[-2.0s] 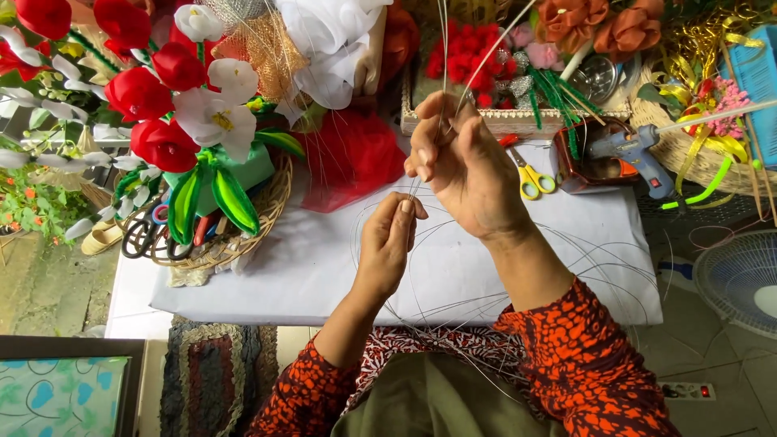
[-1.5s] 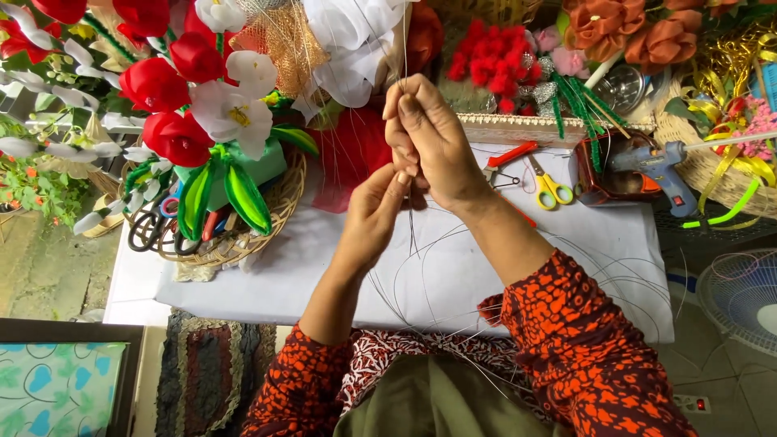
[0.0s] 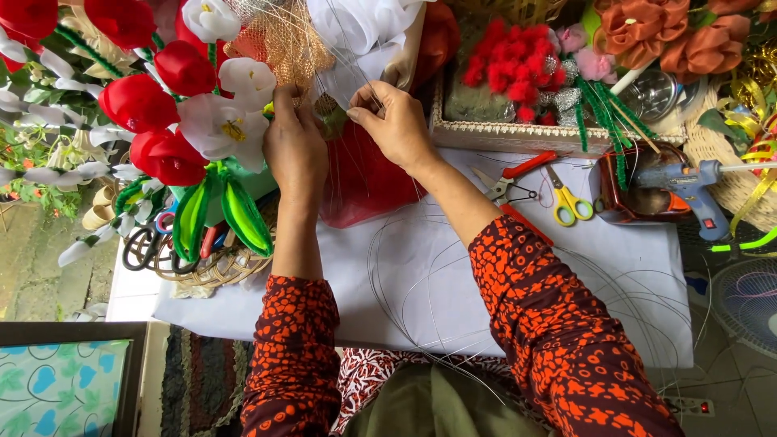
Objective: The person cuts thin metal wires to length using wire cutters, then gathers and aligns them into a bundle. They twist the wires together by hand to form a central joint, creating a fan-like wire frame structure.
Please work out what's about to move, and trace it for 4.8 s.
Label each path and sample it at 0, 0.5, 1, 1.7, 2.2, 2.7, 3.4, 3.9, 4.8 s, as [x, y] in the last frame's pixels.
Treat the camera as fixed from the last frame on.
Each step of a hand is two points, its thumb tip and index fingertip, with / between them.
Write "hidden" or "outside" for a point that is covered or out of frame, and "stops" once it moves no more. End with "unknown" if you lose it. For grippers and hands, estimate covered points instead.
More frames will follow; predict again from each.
bundle of thin silver wires: [364, 112] [353, 119] [344, 119] [309, 89] [313, 89] [324, 86] [375, 117] [391, 139] [422, 124]
left hand: [304, 106]/[299, 92] [314, 122]/[315, 111] [328, 122]/[334, 125] [303, 74]/[316, 92] [301, 79]/[317, 86] [329, 92]/[338, 100] [383, 147]/[393, 154] [407, 165]/[416, 161] [437, 150]/[452, 140]
right hand: [353, 111]/[353, 105] [354, 137]/[349, 126] [371, 151]/[354, 140] [375, 148]/[363, 150] [383, 171]/[377, 158] [390, 145]/[383, 136] [419, 93]/[412, 113] [406, 115]/[401, 124] [435, 193]/[435, 167]

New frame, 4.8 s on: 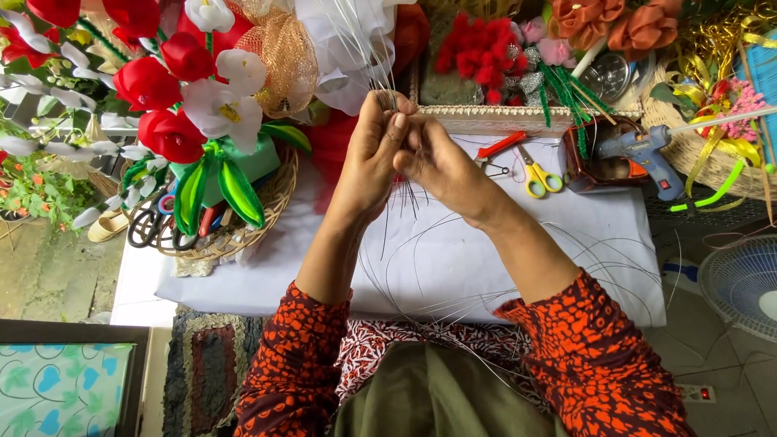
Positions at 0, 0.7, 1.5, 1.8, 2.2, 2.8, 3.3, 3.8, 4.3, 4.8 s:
bundle of thin silver wires: [384, 87] [369, 122] [292, 193] [308, 167] [429, 95] [434, 101] [458, 102] [468, 113] [477, 120] [469, 121]
left hand: [401, 113]/[414, 104] [390, 204]/[399, 208] [323, 351]/[329, 366] [336, 287]/[351, 302] [439, 136]/[459, 143] [449, 118]/[464, 114] [471, 126]/[491, 132] [482, 142]/[502, 144] [491, 150]/[509, 156] [480, 151]/[497, 156]
right hand: [394, 141]/[398, 126] [390, 12]/[329, 77] outside outside/[339, 6] [487, 152]/[437, 203] [430, 216]/[421, 217] [486, 190]/[446, 193] [495, 189]/[452, 173] [503, 176]/[464, 159] [460, 205]/[445, 219]

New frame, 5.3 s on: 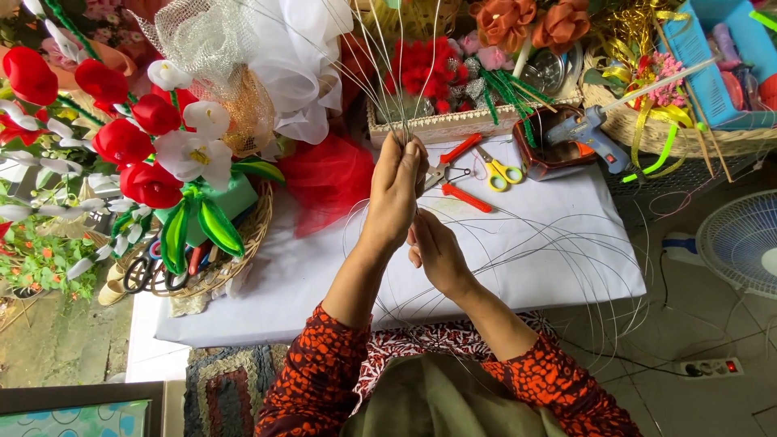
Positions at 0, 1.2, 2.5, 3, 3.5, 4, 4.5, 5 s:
bundle of thin silver wires: [402, 124] [404, 141] [389, 154] [375, 160] [369, 160] [370, 163] [380, 165] [365, 166]
left hand: [412, 147]/[426, 152] [404, 198]/[427, 197] [393, 218]/[408, 223] [385, 221]/[400, 225] [378, 220]/[395, 222] [380, 222]/[396, 222] [389, 223]/[404, 222] [380, 218]/[397, 216]
right hand: [419, 216]/[411, 238] [396, 164]/[388, 175] [414, 158]/[411, 159] [415, 159]/[412, 165] [417, 161]/[414, 166] [425, 158]/[417, 173] [411, 163]/[411, 155] [420, 172]/[424, 173]

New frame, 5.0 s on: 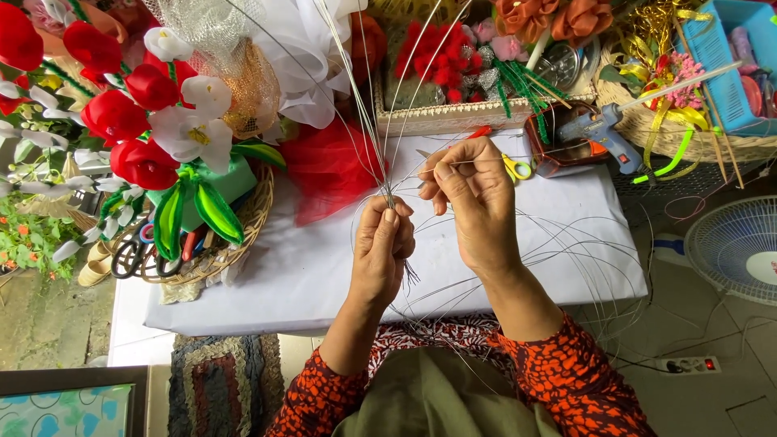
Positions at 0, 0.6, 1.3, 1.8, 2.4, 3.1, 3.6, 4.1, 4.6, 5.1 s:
bundle of thin silver wires: [380, 155] [361, 161] [377, 165] [382, 162] [408, 153] [428, 159] [440, 163] [433, 167] [431, 180] [430, 185]
left hand: [391, 211]/[408, 210] [377, 213]/[392, 210] [383, 219]/[401, 216] [388, 208]/[404, 205] [404, 212]/[412, 187] [412, 217]/[427, 212] [420, 226]/[438, 222] [417, 232]/[433, 235] [425, 243]/[437, 249] [430, 245]/[444, 248]
right hand: [441, 165]/[445, 167] [440, 169]/[443, 170] [432, 165]/[434, 163] [408, 184]/[418, 182] [392, 171]/[380, 166] [389, 196]/[378, 194] [425, 188]/[426, 174] [413, 194]/[415, 165] [404, 195]/[389, 159] [386, 191]/[365, 148]

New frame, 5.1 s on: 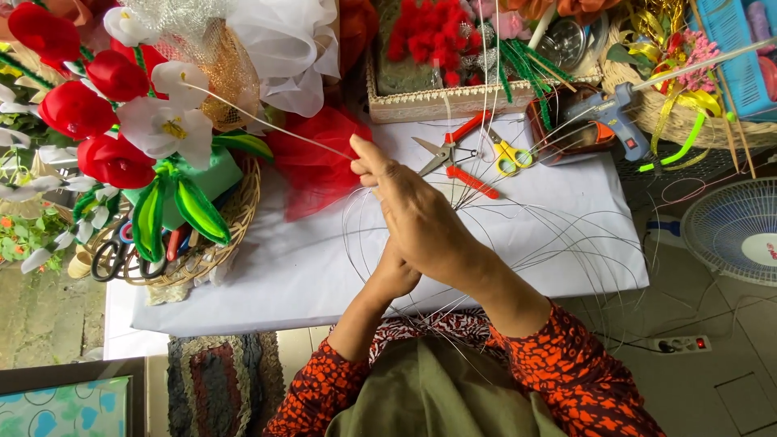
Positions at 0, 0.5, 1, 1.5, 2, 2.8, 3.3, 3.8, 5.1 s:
bundle of thin silver wires: [427, 176] [428, 174] [414, 170] [403, 173] [441, 184] [394, 191] [385, 188] [397, 189] [402, 193]
left hand: [428, 237]/[442, 240] [421, 222]/[434, 227] [408, 206]/[424, 213] [399, 207]/[414, 209] [427, 215]/[443, 217] [389, 224]/[409, 206] [378, 217]/[394, 198] [389, 223]/[407, 212] [395, 227]/[413, 218]
right hand: [380, 187]/[356, 141] [388, 187]/[347, 165] [437, 185]/[437, 168] [403, 198]/[410, 188] [435, 205]/[441, 197] [432, 191]/[432, 159] [422, 190]/[416, 169] [438, 159]/[433, 123] [439, 158]/[427, 126]

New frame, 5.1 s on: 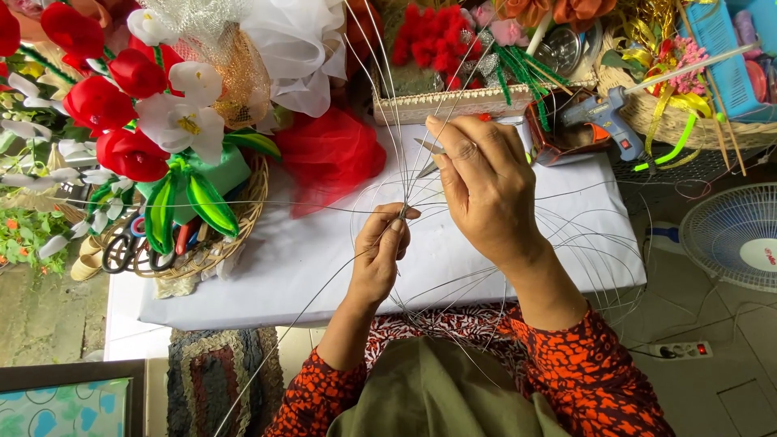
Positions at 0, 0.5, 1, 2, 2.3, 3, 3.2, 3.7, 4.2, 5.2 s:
bundle of thin silver wires: [406, 185] [406, 186] [413, 188] [406, 182] [406, 179] [401, 152] [400, 144] [401, 142] [419, 161] [417, 172]
left hand: [397, 220]/[415, 211] [397, 223]/[413, 214] [402, 225]/[418, 219] [400, 216]/[417, 216] [402, 214]/[417, 216] [401, 178]/[411, 180] [400, 167]/[408, 171] [398, 166]/[411, 163] [413, 184]/[428, 181] [422, 195]/[433, 197]
right hand: [441, 148]/[429, 118] [437, 147]/[424, 128] [424, 153]/[401, 134] [413, 153]/[388, 123] [438, 144]/[424, 128] [430, 152]/[429, 134] [438, 161]/[433, 146] [453, 169]/[445, 163] [432, 126]/[437, 110] [401, 151]/[404, 154]

